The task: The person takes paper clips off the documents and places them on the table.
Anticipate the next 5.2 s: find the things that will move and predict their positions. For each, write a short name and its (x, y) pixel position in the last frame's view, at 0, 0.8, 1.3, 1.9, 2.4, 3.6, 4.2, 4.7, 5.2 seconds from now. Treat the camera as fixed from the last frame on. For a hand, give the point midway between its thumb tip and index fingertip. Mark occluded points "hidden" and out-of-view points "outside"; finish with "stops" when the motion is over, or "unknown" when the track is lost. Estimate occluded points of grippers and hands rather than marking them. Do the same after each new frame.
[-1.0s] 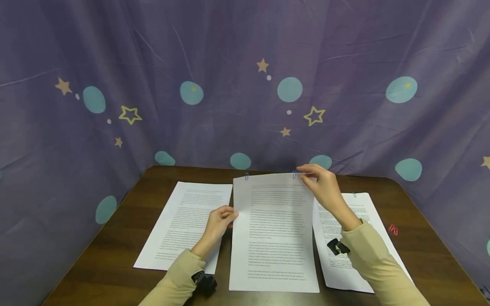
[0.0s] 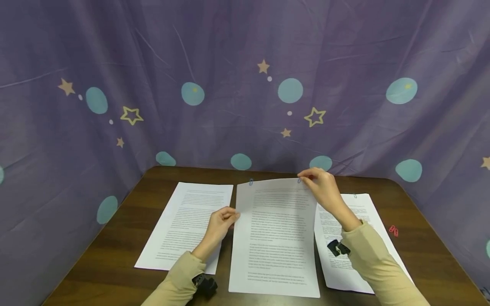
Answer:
blue paper clip: (299, 180) (303, 178) (308, 178) (326, 186) (350, 199) (394, 232) (397, 240) (395, 242) (394, 243)
right hand: (295, 177) (300, 174) (307, 173) (327, 182) (348, 194) (390, 228) (394, 237) (392, 238) (374, 222)

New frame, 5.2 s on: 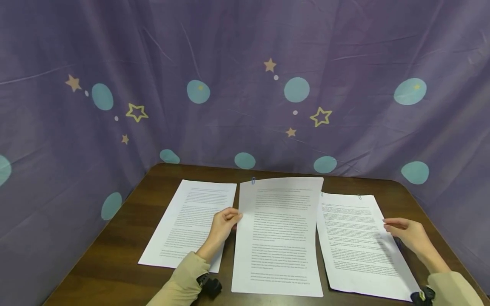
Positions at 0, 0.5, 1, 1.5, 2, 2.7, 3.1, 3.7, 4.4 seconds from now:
blue paper clip: (253, 180) (253, 180) (253, 180) (253, 180) (253, 180) (256, 185) (256, 187) (257, 189) (263, 185)
right hand: (379, 223) (336, 206) (303, 196) (280, 189) (259, 183) (252, 183) (252, 184) (251, 186) (259, 181)

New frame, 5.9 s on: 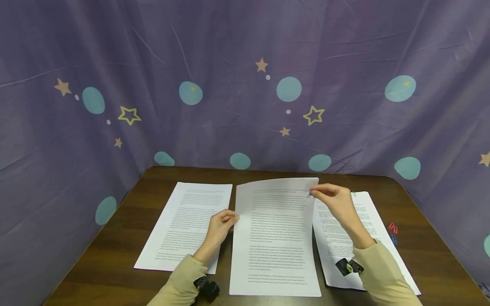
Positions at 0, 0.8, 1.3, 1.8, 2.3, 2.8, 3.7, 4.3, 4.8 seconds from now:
blue paper clip: (309, 196) (350, 207) (373, 215) (388, 224) (398, 231) (400, 238) (398, 243) hidden hidden
right hand: (307, 190) (347, 202) (369, 210) (383, 218) (393, 226) (396, 235) (397, 239) (374, 226) (341, 218)

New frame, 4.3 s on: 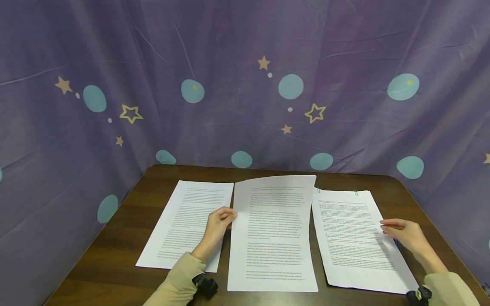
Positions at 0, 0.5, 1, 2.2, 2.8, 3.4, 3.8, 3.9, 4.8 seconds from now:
left hand: (231, 214) (231, 214) (230, 213) (231, 213) (229, 212) (237, 207) (252, 210) (258, 211) (294, 215)
right hand: (376, 226) (343, 218) (310, 220) (296, 224) (295, 225) (309, 225) (327, 222) (334, 220) (365, 213)

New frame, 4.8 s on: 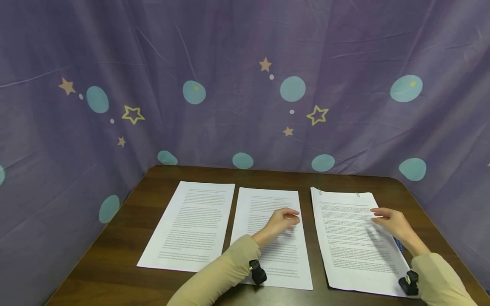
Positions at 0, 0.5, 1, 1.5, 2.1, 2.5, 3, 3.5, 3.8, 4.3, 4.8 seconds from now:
thick printed paper document: (359, 242) (359, 242) (358, 242) (357, 242) (356, 241) (348, 237) (334, 234) (317, 233) (306, 232) (293, 232) (284, 233)
left hand: (296, 216) (306, 217) (312, 216) (312, 214) (310, 217) (302, 213) (286, 209) (269, 206) (261, 204) (249, 205) (242, 207)
right hand: (366, 215) (371, 214) (373, 215) (373, 218) (373, 213) (370, 205) (359, 202) (344, 202) (336, 203) (324, 204) (319, 204)

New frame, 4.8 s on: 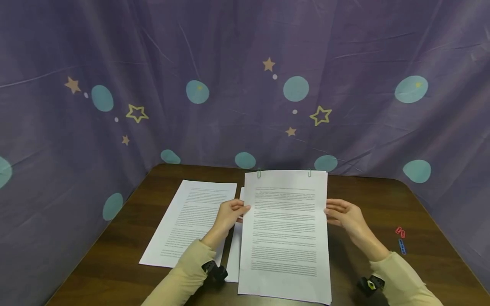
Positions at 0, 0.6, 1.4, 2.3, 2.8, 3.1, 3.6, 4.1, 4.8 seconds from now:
green paper clip: (309, 173) (309, 173) (309, 173) (307, 177) (309, 175) (312, 171) (325, 176) (343, 194) (367, 219)
right hand: (320, 205) (321, 185) (309, 168) (307, 174) (309, 171) (314, 167) (326, 173) (345, 190) (367, 214)

